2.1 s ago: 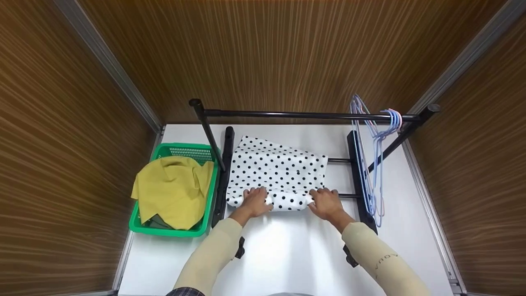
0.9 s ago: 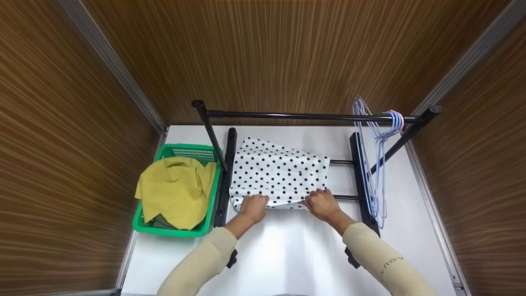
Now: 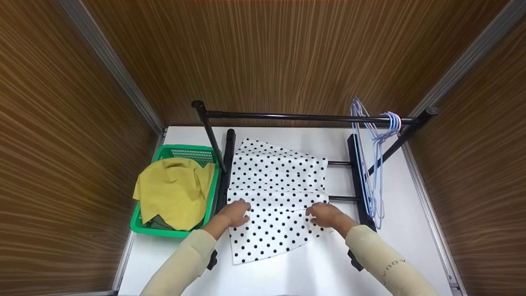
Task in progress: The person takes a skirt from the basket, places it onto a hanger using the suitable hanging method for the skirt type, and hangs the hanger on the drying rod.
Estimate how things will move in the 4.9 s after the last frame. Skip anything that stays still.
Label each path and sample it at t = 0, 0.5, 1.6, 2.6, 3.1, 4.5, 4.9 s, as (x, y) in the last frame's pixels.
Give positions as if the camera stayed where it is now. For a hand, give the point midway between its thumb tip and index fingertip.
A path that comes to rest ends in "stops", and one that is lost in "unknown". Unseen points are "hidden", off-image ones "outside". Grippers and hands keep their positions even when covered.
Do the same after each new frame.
light blue wire hanger: hidden hidden hidden (362, 155) (351, 163) (337, 200) (335, 204)
left hand: (254, 212) (233, 195) (215, 214) stops
right hand: (314, 217) (318, 197) (379, 150) (372, 152) (366, 154) (338, 183) (333, 192)

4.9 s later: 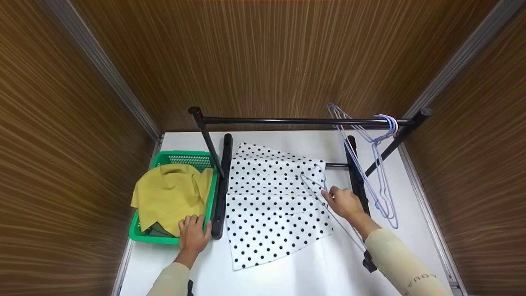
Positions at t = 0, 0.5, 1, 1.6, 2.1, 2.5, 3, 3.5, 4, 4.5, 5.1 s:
white polka-dot skirt: (276, 203) (276, 203) (276, 203) (276, 203) (276, 203) (276, 203) (276, 203) (270, 198) (263, 192) (264, 191) (270, 195)
light blue wire hanger: (334, 206) (327, 209) (333, 199) (339, 202) (338, 206) (336, 202) (338, 204) (333, 201) (328, 199) (321, 198) (321, 197)
left hand: (212, 217) (212, 217) (212, 218) (218, 213) (288, 234) (319, 248) (313, 231) unknown
right hand: (332, 194) (328, 201) (335, 191) (343, 186) stops

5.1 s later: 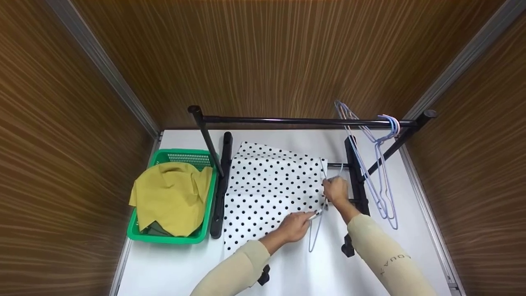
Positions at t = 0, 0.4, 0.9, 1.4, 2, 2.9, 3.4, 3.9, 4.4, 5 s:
light blue wire hanger: (323, 199) (322, 199) (318, 198) (313, 198) (312, 199) (310, 200) (304, 200) (300, 199) (295, 199) (278, 197)
left hand: (318, 215) (320, 233) (310, 219) (318, 184) (316, 187) (315, 192) (307, 190) (303, 190) (297, 189) (279, 185)
right hand: (329, 182) (328, 182) (320, 186) (316, 193) (332, 196) (324, 196) (320, 194) (315, 192) (318, 193) (328, 188)

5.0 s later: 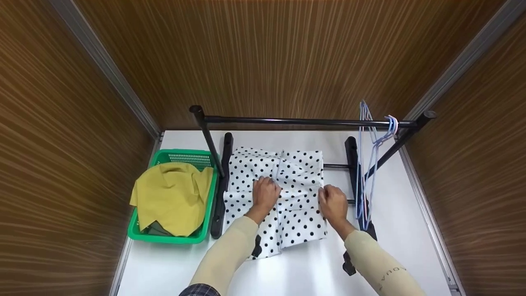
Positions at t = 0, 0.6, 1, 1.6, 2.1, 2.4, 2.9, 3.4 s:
white polka-dot skirt: (275, 200) (276, 199) (275, 198) (282, 197) (288, 197) (288, 194) (294, 186) (299, 184)
light blue wire hanger: (278, 197) (274, 196) (275, 195) (283, 193) (292, 190) (300, 186) (315, 178) (324, 174)
left hand: (279, 185) (278, 184) (280, 183) (287, 177) (295, 172) (288, 172) (258, 176) (226, 189)
right hand: (326, 188) (330, 194) (323, 193) (287, 207) (298, 197) (307, 193) (321, 183) (330, 183)

